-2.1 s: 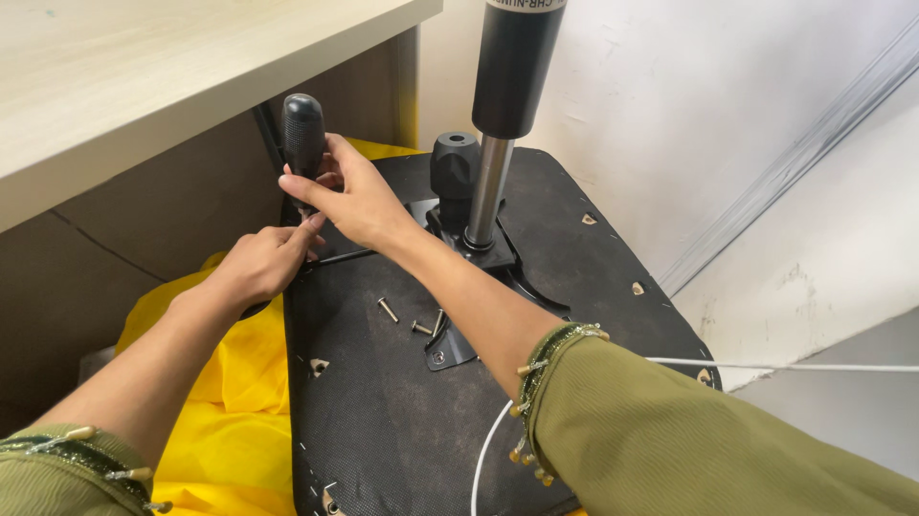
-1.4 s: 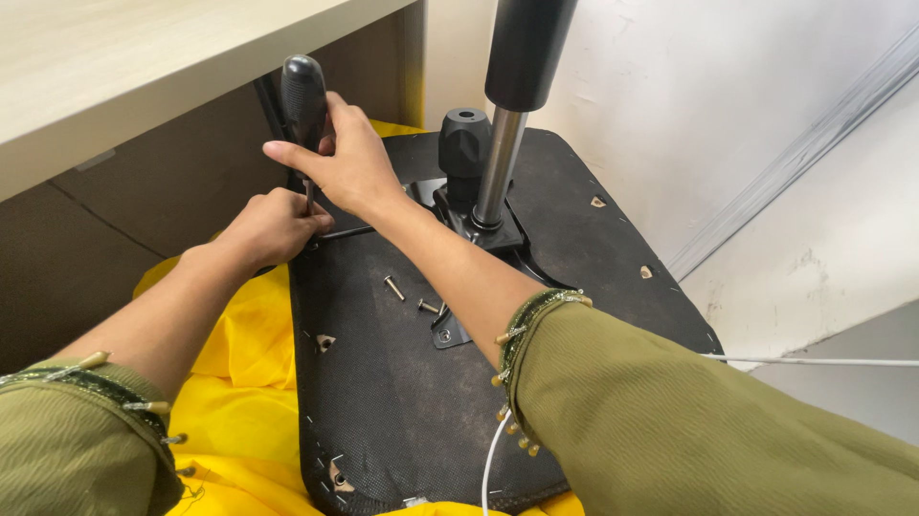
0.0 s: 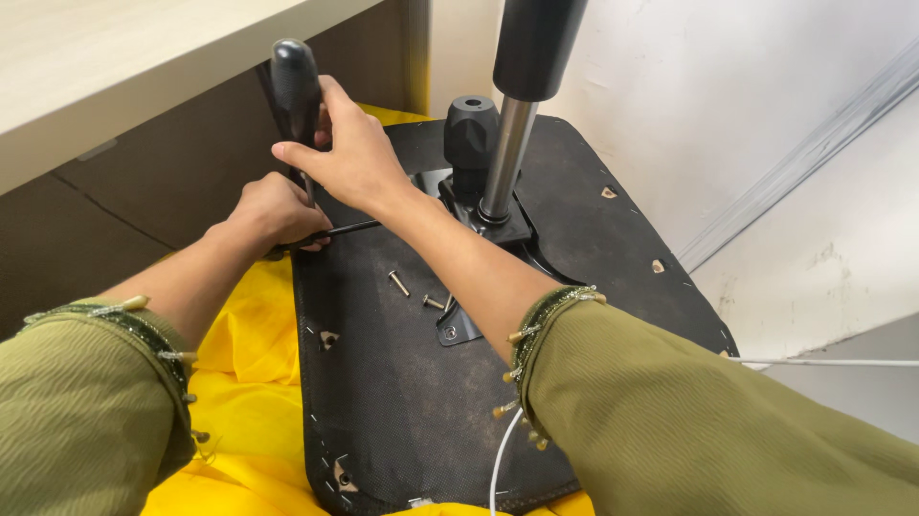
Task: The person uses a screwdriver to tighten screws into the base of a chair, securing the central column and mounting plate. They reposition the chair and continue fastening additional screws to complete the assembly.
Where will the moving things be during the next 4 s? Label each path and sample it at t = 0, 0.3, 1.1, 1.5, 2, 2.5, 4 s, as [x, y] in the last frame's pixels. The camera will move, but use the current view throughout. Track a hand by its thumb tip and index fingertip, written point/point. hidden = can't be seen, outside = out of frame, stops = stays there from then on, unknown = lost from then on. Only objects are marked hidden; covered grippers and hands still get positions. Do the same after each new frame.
black-handled screwdriver: [297, 112] [295, 106] [302, 111] [333, 113] [313, 110] [292, 116] [302, 113]
left hand: [326, 228]/[311, 227] [323, 222]/[312, 217] [320, 226]/[305, 226] [325, 226]/[302, 224] [323, 223]/[308, 213] [326, 219]/[313, 206] [327, 231]/[314, 222]
right hand: [287, 154]/[310, 103] [286, 140]/[295, 71] [291, 142]/[309, 104] [304, 136]/[334, 116] [295, 150]/[317, 108] [275, 158]/[292, 103] [274, 139]/[311, 67]

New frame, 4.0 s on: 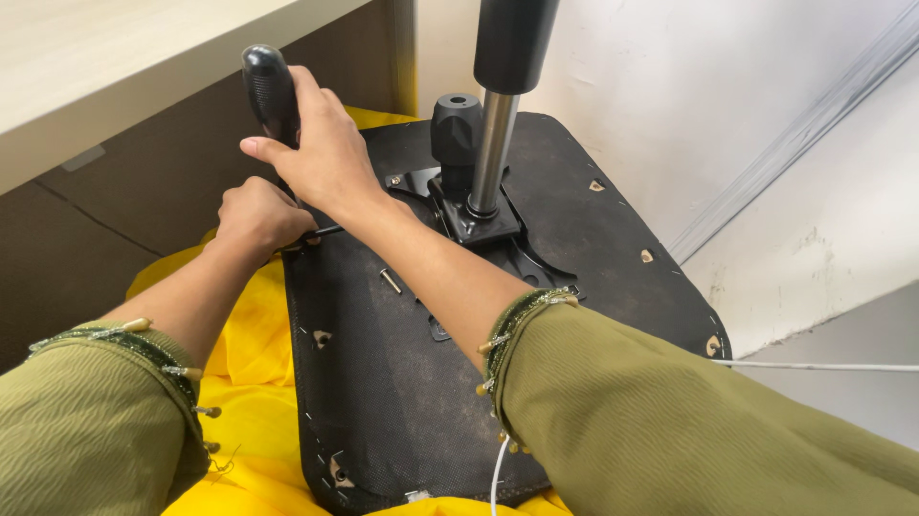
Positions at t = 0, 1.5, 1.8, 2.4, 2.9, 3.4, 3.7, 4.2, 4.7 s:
black-handled screwdriver: [277, 115] [271, 111] [284, 108] [282, 116] [282, 110] [251, 115] [265, 124] [233, 119] [254, 107]
left hand: [310, 234]/[296, 226] [310, 226]/[301, 240] [312, 229]/[302, 238] [307, 223]/[294, 229] [315, 220]/[303, 225] [309, 220]/[296, 232] [313, 202]/[288, 210] [311, 211]/[289, 199] [319, 216]/[285, 223]
right hand: [248, 142]/[284, 67] [267, 169]/[289, 123] [259, 154]/[290, 122] [254, 150]/[283, 112] [250, 152]/[291, 83] [245, 157]/[260, 103] [234, 156]/[272, 126] [231, 163]/[246, 97] [253, 153]/[268, 87]

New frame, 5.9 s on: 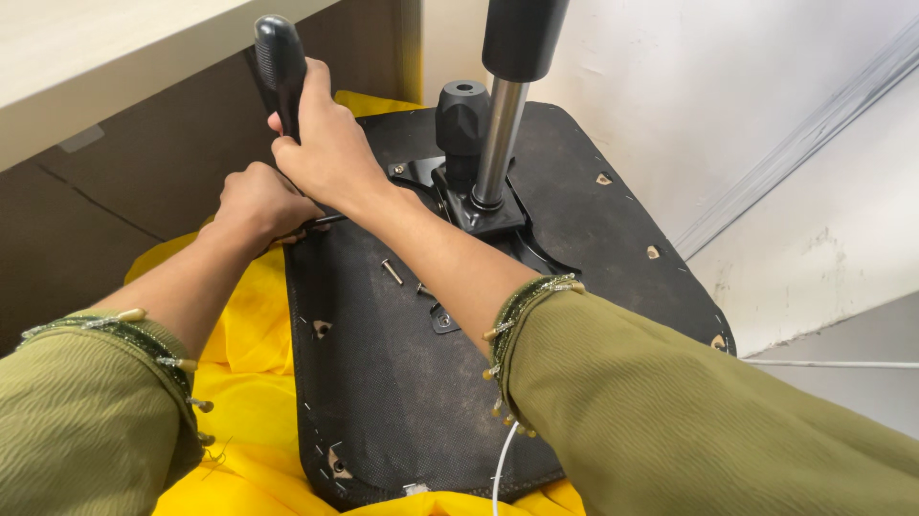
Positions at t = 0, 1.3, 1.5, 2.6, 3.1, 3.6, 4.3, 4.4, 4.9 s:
black-handled screwdriver: [284, 89] [273, 98] [251, 114] [439, 63] [416, 71] [421, 68] [416, 79] stops
silver screw: hidden hidden hidden [425, 243] [423, 257] [421, 270] stops
left hand: [321, 215]/[298, 214] [332, 201]/[297, 190] [327, 193]/[303, 185] [425, 250]/[421, 233] [427, 263]/[424, 245] [408, 245]/[397, 195] [406, 229]/[400, 200] [404, 227]/[398, 200] [408, 68]/outside
right hand: [280, 135]/[296, 56] [256, 133]/[283, 80] [262, 154]/[269, 95] [419, 85]/[438, 37] [400, 85]/[424, 58] [408, 80]/[433, 51] [401, 93]/[409, 78] [394, 101]/[407, 94] [396, 105]/[411, 70]

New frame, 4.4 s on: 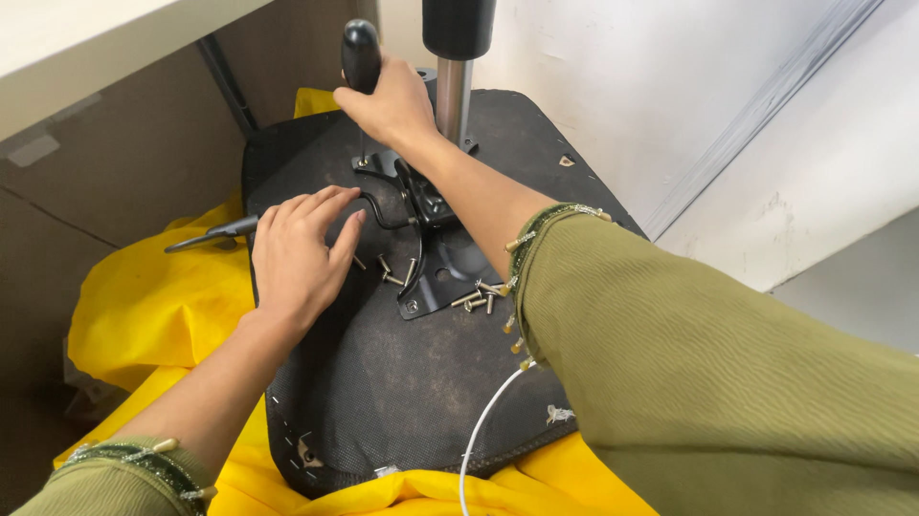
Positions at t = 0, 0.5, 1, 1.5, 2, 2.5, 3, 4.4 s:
black-handled screwdriver: [362, 75] [360, 72] [368, 60] [383, 64] [365, 49] [374, 60] [374, 66] [372, 87]
left hand: [359, 217]/[352, 192] [345, 55]/outside [398, 58]/[362, 32] [380, 35]/[389, 17] [387, 45]/outside [374, 44]/[376, 11] [397, 55]/[381, 10] [395, 84]/[373, 58]
right hand: [343, 92]/[356, 84] [346, 96]/[358, 60] [354, 80]/[373, 43] [341, 77]/[377, 51] [339, 80]/[379, 21] [352, 73]/[386, 46] [358, 75]/[389, 47] [351, 104]/[381, 78]

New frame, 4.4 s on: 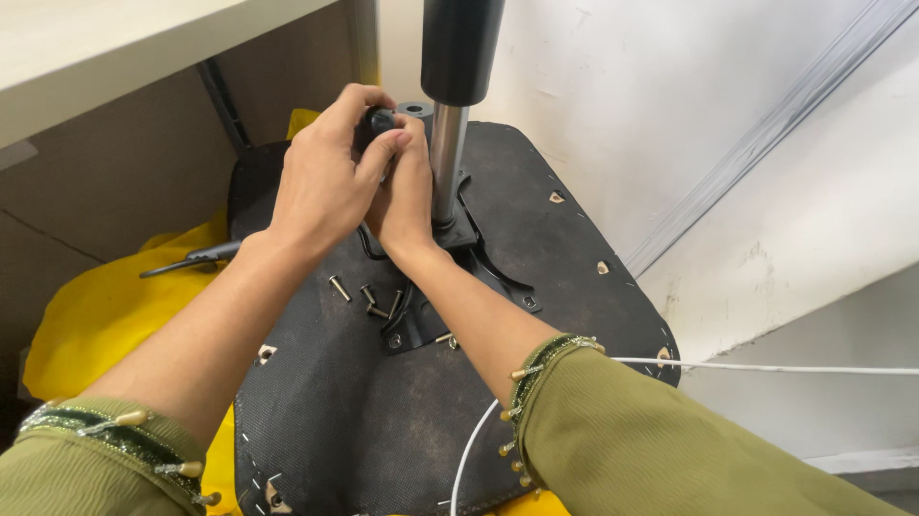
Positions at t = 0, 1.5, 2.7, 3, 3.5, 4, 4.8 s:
black-handled screwdriver: [378, 135] [373, 135] [347, 99] [355, 114] [366, 138] [364, 144] [368, 148]
left hand: [400, 136]/[381, 110] [377, 126]/[355, 106] [346, 75]/[329, 57] [328, 156]/[328, 162] [329, 208]/[337, 214] stops
right hand: [355, 148]/[387, 125] [356, 151]/[374, 107] [330, 124]/[337, 49] [322, 98]/[349, 60] [339, 82]/[375, 87] [369, 122]/[341, 107] [380, 130]/[356, 109]

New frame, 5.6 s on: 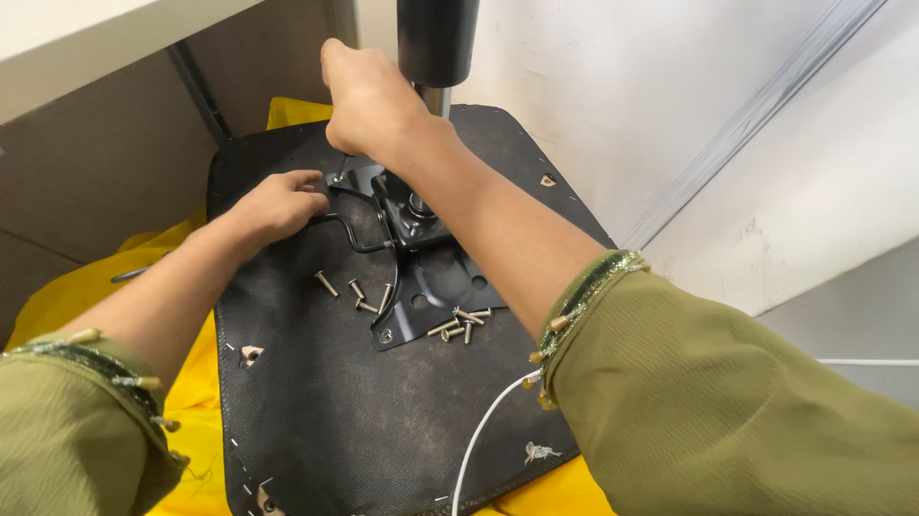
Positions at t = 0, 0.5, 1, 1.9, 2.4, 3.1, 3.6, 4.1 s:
black-handled screwdriver: [345, 155] [341, 171] [336, 161] hidden hidden [329, 121] [328, 126] [327, 130]
left hand: [326, 199]/[318, 173] [364, 208]/[331, 183] [332, 219]/[329, 183] [324, 220]/[329, 178] [312, 218]/[331, 181] [304, 214]/[328, 179] [297, 206]/[329, 178] [295, 212]/[327, 176]
right hand: [352, 116]/[336, 75] [346, 107]/[332, 54] [323, 93]/[323, 73] [345, 125]/[335, 94] [320, 124]/[338, 101] [309, 120]/[333, 73] [327, 142]/[330, 102] [310, 104]/[298, 70]

